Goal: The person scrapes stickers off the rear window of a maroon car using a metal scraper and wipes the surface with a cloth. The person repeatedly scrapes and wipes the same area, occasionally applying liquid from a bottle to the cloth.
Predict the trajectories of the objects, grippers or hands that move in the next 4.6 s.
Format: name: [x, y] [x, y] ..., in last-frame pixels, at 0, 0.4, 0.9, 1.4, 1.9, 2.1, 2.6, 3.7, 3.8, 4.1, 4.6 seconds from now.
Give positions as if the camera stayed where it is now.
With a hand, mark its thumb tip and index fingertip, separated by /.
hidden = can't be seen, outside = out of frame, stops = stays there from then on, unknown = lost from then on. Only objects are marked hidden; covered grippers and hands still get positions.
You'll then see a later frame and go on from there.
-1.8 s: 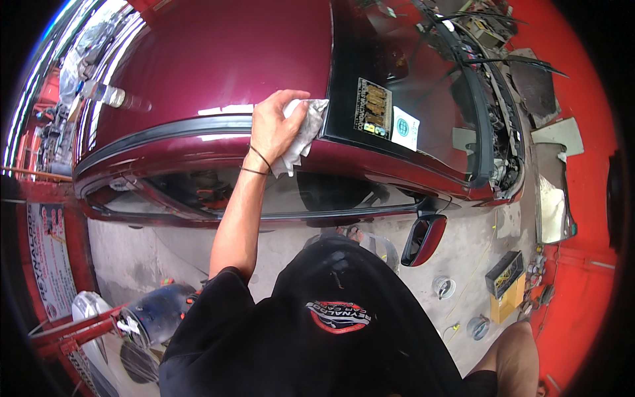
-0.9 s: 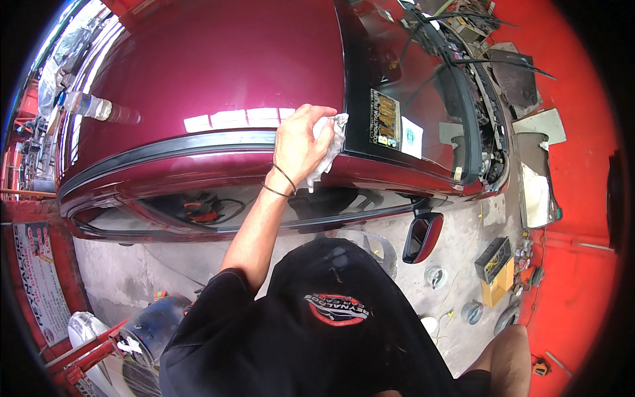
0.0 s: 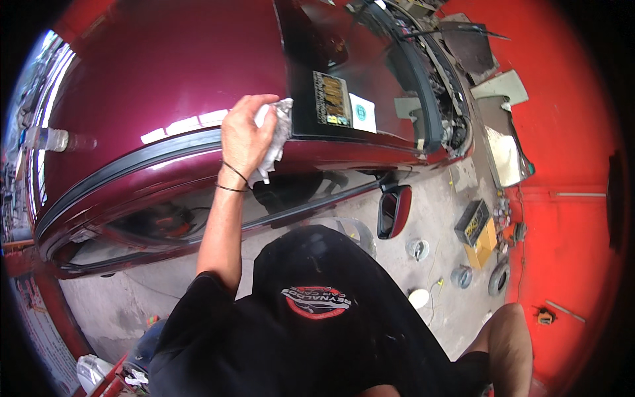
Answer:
white wiping cloth: [277, 134] [275, 138] [267, 131] [271, 135] [310, 126] [315, 129] [319, 136] [340, 154] [342, 155] [348, 160] [365, 137]
flat metal scraper: hidden hidden [468, 281] [419, 288] [383, 291] [363, 298] [337, 320] [347, 321] [350, 322] [346, 329] [345, 332]
left hand: [272, 109]/[273, 99] [264, 108]/[266, 98] [254, 113]/[254, 105] [251, 135]/[252, 120] [307, 144]/[317, 137] [312, 144]/[323, 138] [323, 139]/[326, 131] [343, 141]/[345, 139] [340, 144]/[345, 142] [365, 144]/[369, 145] [388, 150]/[389, 149]
right hand: [389, 366]/[393, 294] [447, 373]/[468, 289] [466, 288]/[457, 291] [388, 344]/[386, 349] [377, 294]/[373, 301] [358, 300]/[351, 305] [321, 319]/[319, 326] [339, 321]/[335, 328] [345, 323]/[339, 328] [340, 329]/[333, 338] [339, 330]/[332, 335]

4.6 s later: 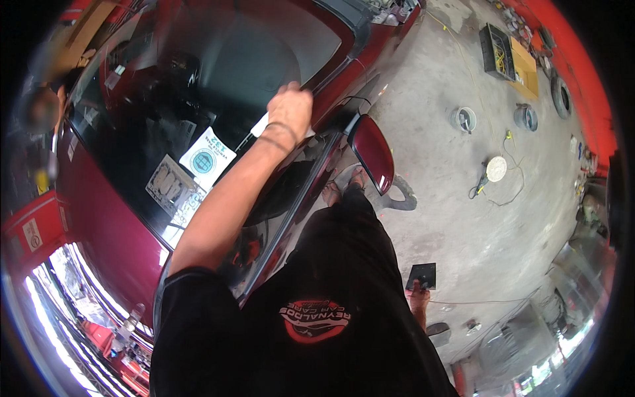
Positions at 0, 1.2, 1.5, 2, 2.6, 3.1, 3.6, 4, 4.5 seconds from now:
white wiping cloth: [266, 126] [305, 71] [316, 91] [297, 77] [317, 79] [319, 67] [223, 151] [171, 234] [166, 278]
flat metal scraper: [422, 277] [413, 284] [405, 282] [413, 278] [432, 266] [458, 238] [448, 207] [434, 204] [419, 175]
left hand: [303, 107]/[304, 103] [340, 67]/[341, 60] [327, 71]/[326, 67] [336, 70]/[336, 64] [358, 70]/[356, 68] [356, 81]/[350, 76] [269, 166]/[263, 153] [209, 245]/[201, 232] [154, 281]/[149, 266]
right hand: [414, 280]/[411, 285] [406, 287]/[405, 290] [399, 283]/[397, 287] [407, 278]/[405, 283] [423, 266]/[422, 273] [452, 239]/[452, 245] [441, 213]/[441, 219] [426, 210]/[429, 214] [407, 187]/[408, 180]

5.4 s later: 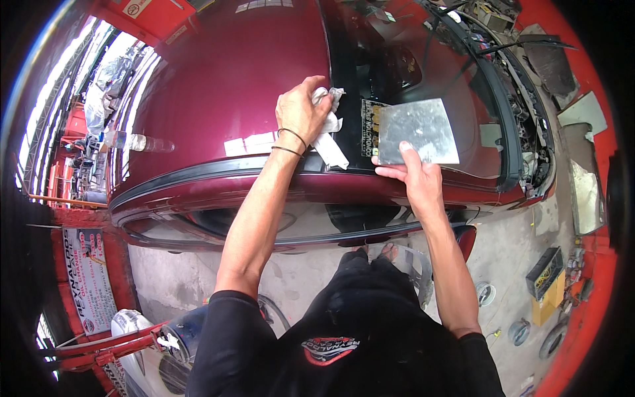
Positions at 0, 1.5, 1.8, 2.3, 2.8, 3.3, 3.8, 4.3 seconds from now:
white wiping cloth: [327, 124] [343, 128] [347, 123] [350, 123] [353, 115] [353, 114] [354, 110] [348, 103]
flat metal scraper: [417, 132] [352, 67] [350, 55] [352, 59] [347, 44] [349, 45] [358, 48] [352, 46]
left hand: [330, 96]/[321, 81] [339, 115]/[335, 98] [338, 103]/[336, 85] [343, 115]/[338, 106] [347, 110]/[343, 103] [349, 118]/[344, 110] [352, 122]/[350, 107] [356, 125]/[352, 112]
right hand: [402, 144]/[391, 140] [348, 93]/[353, 93] [346, 76]/[355, 79] [347, 81]/[357, 87] [346, 66]/[359, 71] [346, 69]/[359, 75] [351, 68]/[367, 75] [348, 68]/[364, 75]

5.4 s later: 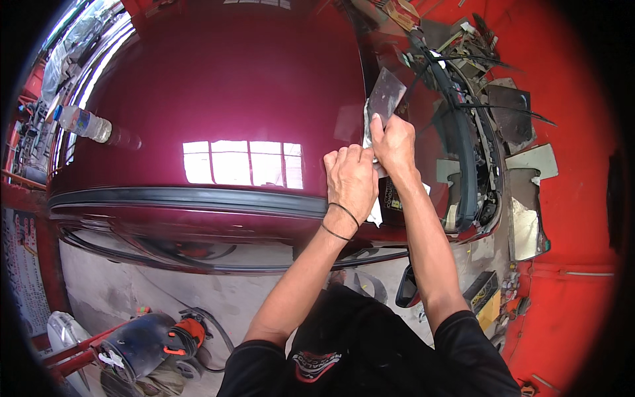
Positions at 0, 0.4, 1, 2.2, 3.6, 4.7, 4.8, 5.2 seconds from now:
white wiping cloth: [374, 159] [371, 158] [372, 151] [352, 172] [332, 133] stops
flat metal scraper: [385, 96] [382, 92] [391, 92] [430, 182] [396, 109] [392, 98] [388, 100] [382, 95]
left hand: [369, 166]/[372, 152] [367, 163]/[368, 149] [372, 169]/[373, 155] [345, 165]/[350, 139] [329, 90]/[319, 76] [329, 88]/[320, 77] [330, 89]/[320, 79] [327, 92]/[318, 85]
right hand: [375, 115]/[380, 124] [374, 113]/[376, 117] [377, 113]/[382, 126] [417, 185]/[404, 185] [377, 126]/[379, 127] [375, 120]/[383, 133] [374, 121]/[381, 134] [371, 117]/[376, 124]

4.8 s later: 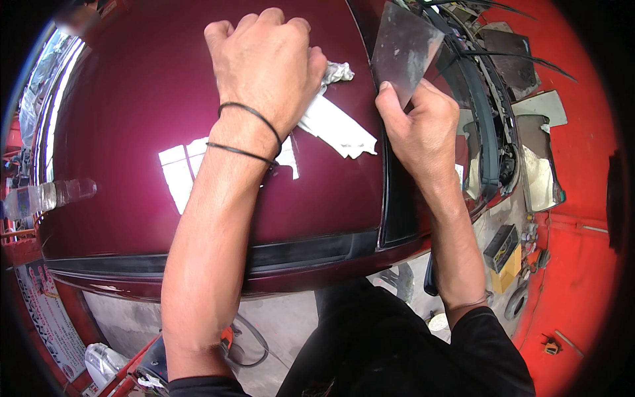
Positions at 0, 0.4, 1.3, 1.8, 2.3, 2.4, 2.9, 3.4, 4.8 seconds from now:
white wiping cloth: [334, 111] [331, 113] [361, 106] [359, 105] [350, 108] [348, 109] stops
flat metal scraper: [405, 52] [394, 46] [394, 43] [405, 41] [406, 47] [404, 48] [401, 42] [394, 42] [403, 42]
left hand: [310, 47]/[291, 35] [306, 52]/[289, 44] [347, 53]/[312, 30] [346, 60]/[310, 36] [316, 44]/[300, 42] [314, 44]/[298, 39] [310, 45]/[295, 40] stops
right hand: [388, 87]/[402, 104] [383, 81]/[391, 90] [391, 82]/[400, 89] [397, 79]/[405, 88] [395, 85]/[407, 99] [394, 85]/[405, 98] [392, 80]/[397, 87] [389, 77]/[395, 82] [393, 82]/[401, 94]

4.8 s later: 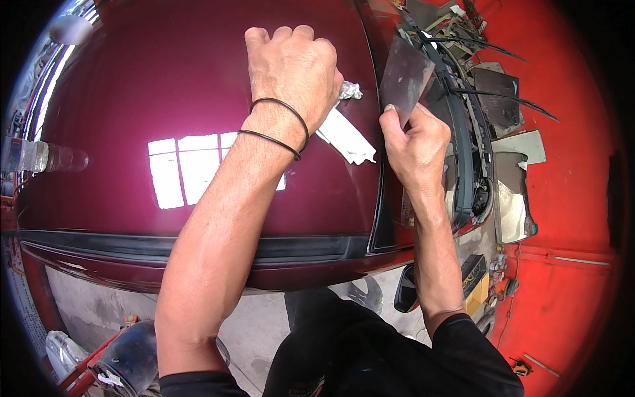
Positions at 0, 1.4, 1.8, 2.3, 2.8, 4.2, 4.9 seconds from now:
flat metal scraper: [406, 77] [418, 92] [420, 96] [412, 86] [418, 87] [409, 86] [399, 75]
right hand: [391, 110]/[395, 121] [391, 111]/[389, 126] [393, 111]/[393, 136] [389, 108]/[387, 127] [393, 103]/[389, 122] [390, 112]/[398, 127] [388, 109]/[391, 113]

